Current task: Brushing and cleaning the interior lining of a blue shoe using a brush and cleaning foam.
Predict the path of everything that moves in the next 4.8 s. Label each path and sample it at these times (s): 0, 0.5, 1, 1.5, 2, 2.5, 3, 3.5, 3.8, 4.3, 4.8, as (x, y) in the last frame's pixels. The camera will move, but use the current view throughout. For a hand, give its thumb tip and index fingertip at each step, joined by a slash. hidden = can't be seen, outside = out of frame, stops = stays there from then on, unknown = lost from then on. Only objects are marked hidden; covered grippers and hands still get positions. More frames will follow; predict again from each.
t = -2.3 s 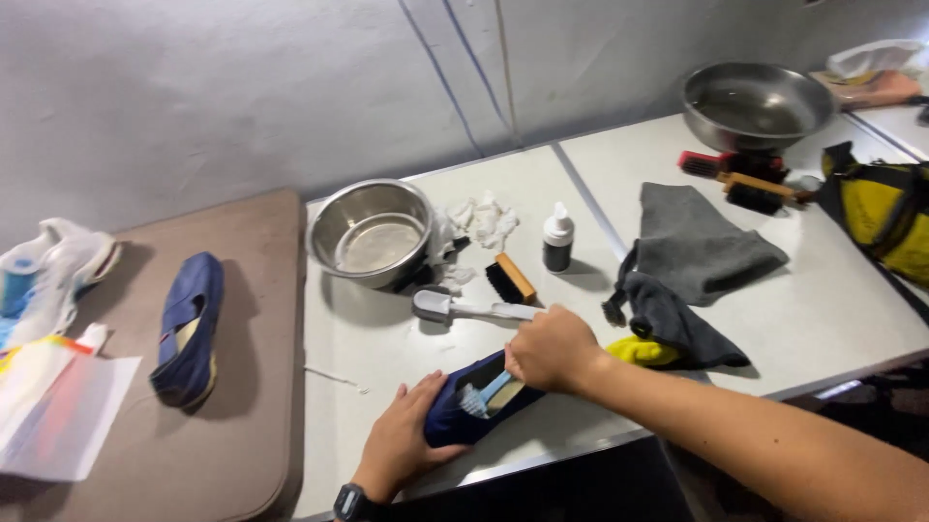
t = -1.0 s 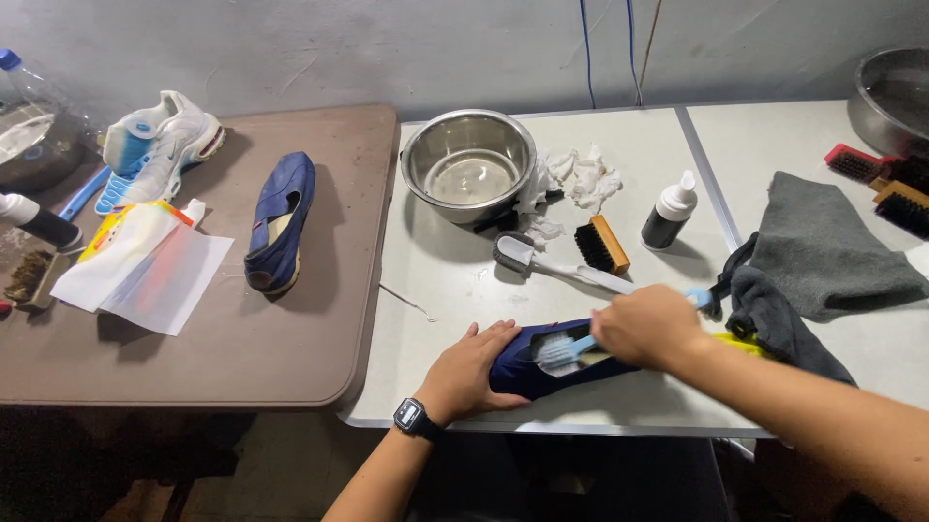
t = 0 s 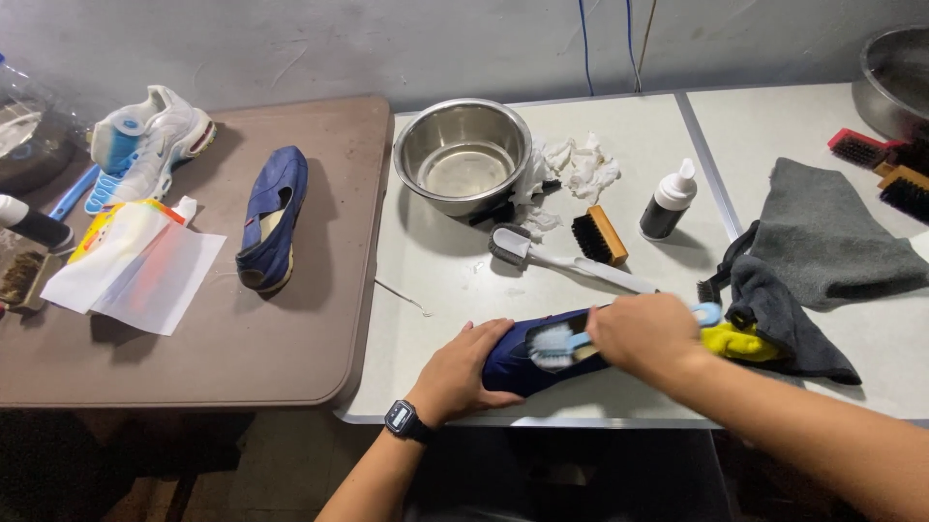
navy blue slip-on shoe: (543, 357) (560, 357) (553, 357) (560, 364) (544, 353) (528, 355) (524, 358) (519, 359) (536, 359) (535, 361) (523, 366)
light blue scrub brush with white bristles: (604, 334) (723, 355) (671, 345) (688, 349) (638, 360) (584, 351) (556, 345) (547, 342) (599, 342) (592, 344) (544, 361)
left hand: (524, 403)/(515, 321) (517, 402)/(520, 332) (516, 399)/(510, 340) (483, 371)/(514, 354) (502, 402)/(508, 339) (501, 409)/(500, 317) (503, 410)/(498, 312) (504, 410)/(501, 314) (503, 412)/(504, 320) (497, 408)/(505, 333) (496, 411)/(504, 334)
right hand: (608, 328)/(630, 347) (729, 332)/(729, 385) (683, 347)/(679, 390) (693, 350)/(685, 387) (638, 368)/(675, 371) (572, 346)/(603, 354) (523, 346)/(553, 356) (516, 351)/(537, 350) (587, 341)/(628, 339) (593, 346)/(597, 344) (535, 360)/(558, 373)

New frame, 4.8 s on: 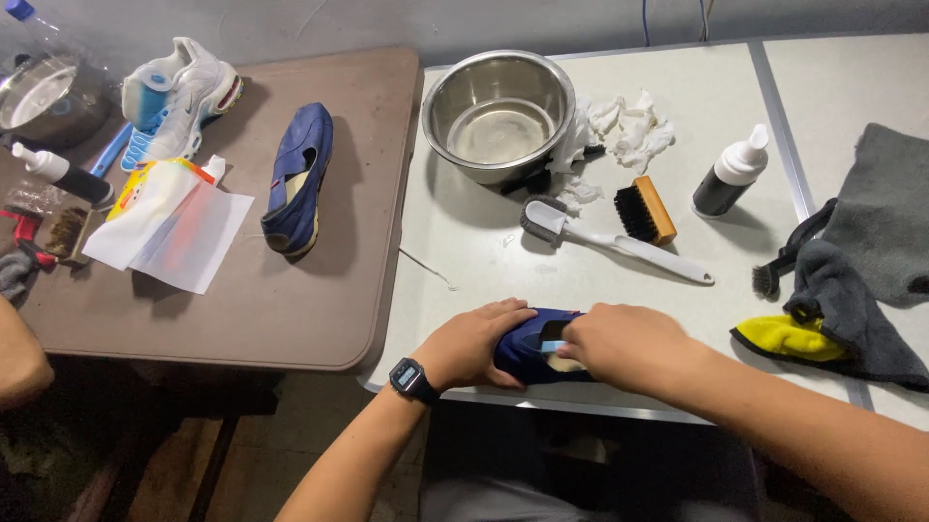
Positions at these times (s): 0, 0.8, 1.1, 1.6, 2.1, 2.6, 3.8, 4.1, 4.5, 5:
navy blue slip-on shoe: (549, 347) (563, 346) (556, 346) (562, 346) (572, 353) (569, 352) (574, 354) (574, 353) (568, 348) (563, 349)
light blue scrub brush with white bristles: (572, 345) (617, 333) (564, 345) (550, 351) (623, 359) (572, 355) (632, 354) (603, 343) (612, 350) (566, 349)
left hand: (518, 391)/(531, 312) (524, 395)/(535, 304) (538, 392)/(542, 306) (552, 402)/(549, 308) (561, 402)/(550, 311) (556, 395)/(552, 312) (541, 398)/(545, 310) stops
right hand: (562, 344)/(586, 358) (616, 329)/(629, 335) (561, 350)/(580, 352) (544, 357)/(567, 355) (611, 367)/(647, 369) (566, 363)/(600, 367) (628, 361)/(660, 365) (596, 350)/(627, 357) (599, 358)/(634, 362) (549, 350)/(569, 352)

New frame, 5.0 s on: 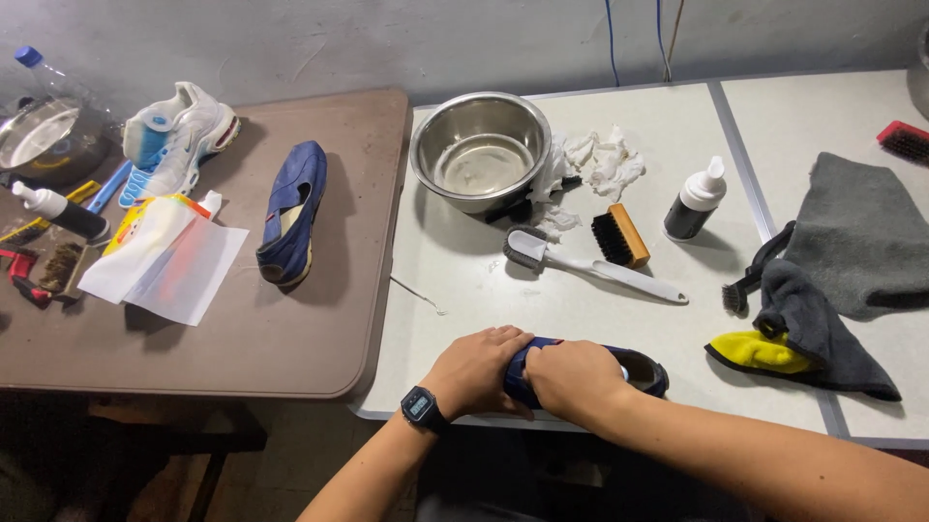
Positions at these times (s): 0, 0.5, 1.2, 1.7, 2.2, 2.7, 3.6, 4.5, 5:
light blue scrub brush with white bristles: (552, 371) (606, 367) (614, 368) (660, 378) (572, 363) (544, 363) (543, 365) (569, 364) (566, 369)
right hand: (536, 373)/(555, 374) (602, 372)/(628, 373) (607, 375)/(628, 379) (653, 382)/(688, 387) (560, 369)/(591, 367) (529, 374)/(542, 371) (527, 376)/(561, 376) (566, 378)/(587, 366) (574, 387)/(558, 354)

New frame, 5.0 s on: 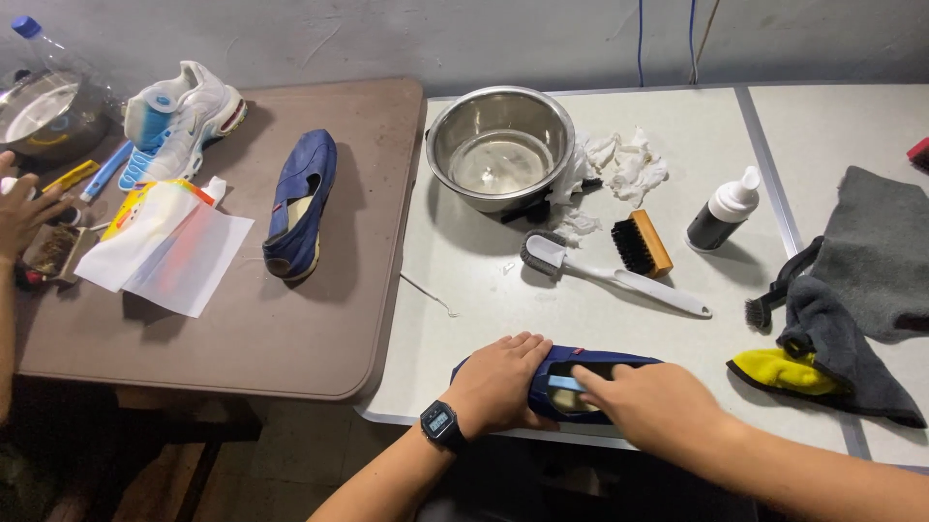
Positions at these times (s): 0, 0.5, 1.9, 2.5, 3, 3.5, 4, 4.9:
light blue scrub brush with white bristles: (586, 386) (635, 385) (653, 388) (640, 395) (578, 397) (573, 377) (626, 376) (585, 379)
right hand: (595, 405)/(579, 370) (669, 393)/(634, 374) (652, 372)/(681, 379) (624, 375)/(657, 387) (568, 387)/(593, 393) (563, 361)/(586, 372) (612, 354)/(642, 368) (566, 361)/(596, 376)

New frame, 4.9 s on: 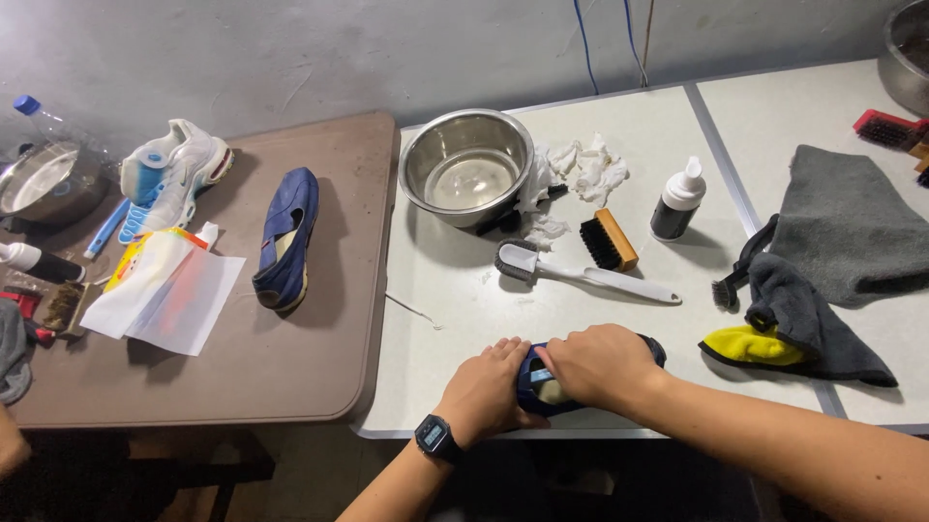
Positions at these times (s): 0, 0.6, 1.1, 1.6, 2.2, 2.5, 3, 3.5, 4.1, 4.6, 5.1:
light blue scrub brush with white bristles: (563, 371) (553, 362) (622, 355) (628, 352) (608, 354) (581, 360) (625, 352) (592, 358) (557, 379) (572, 363) (580, 368)
right hand: (542, 356)/(574, 368) (530, 359)/(555, 369) (615, 333)/(657, 345) (620, 329)/(673, 346) (618, 336)/(635, 340) (576, 348)/(592, 350) (622, 329)/(660, 350) (587, 338)/(611, 343) (541, 365)/(572, 372) (567, 350)/(588, 356) (577, 353)/(594, 354)

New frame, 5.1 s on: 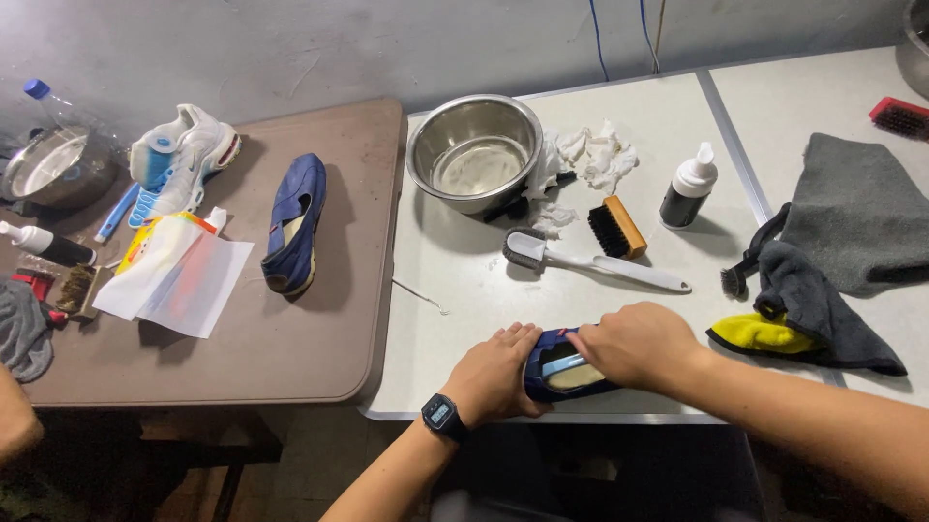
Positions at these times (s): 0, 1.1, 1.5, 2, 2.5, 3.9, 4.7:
navy blue slip-on shoe: (560, 365) (563, 370) (561, 368) (536, 380) (582, 399) (577, 408) (579, 368)
light blue scrub brush with white bristles: (589, 357) (604, 352) (615, 350) (606, 351) (651, 384) (659, 401) (674, 312)
left hand: (549, 415)/(541, 330) (548, 419)/(544, 331) (543, 416)/(536, 336) (573, 427)/(488, 352) (512, 354)/(522, 278) (403, 313)/(416, 268) (531, 437)/(495, 361)
right hand: (587, 341)/(604, 343) (591, 335)/(620, 350) (627, 332)/(644, 338) (634, 378)/(625, 397) (641, 443)/(649, 438) (627, 469)/(652, 426) (649, 355)/(673, 326)

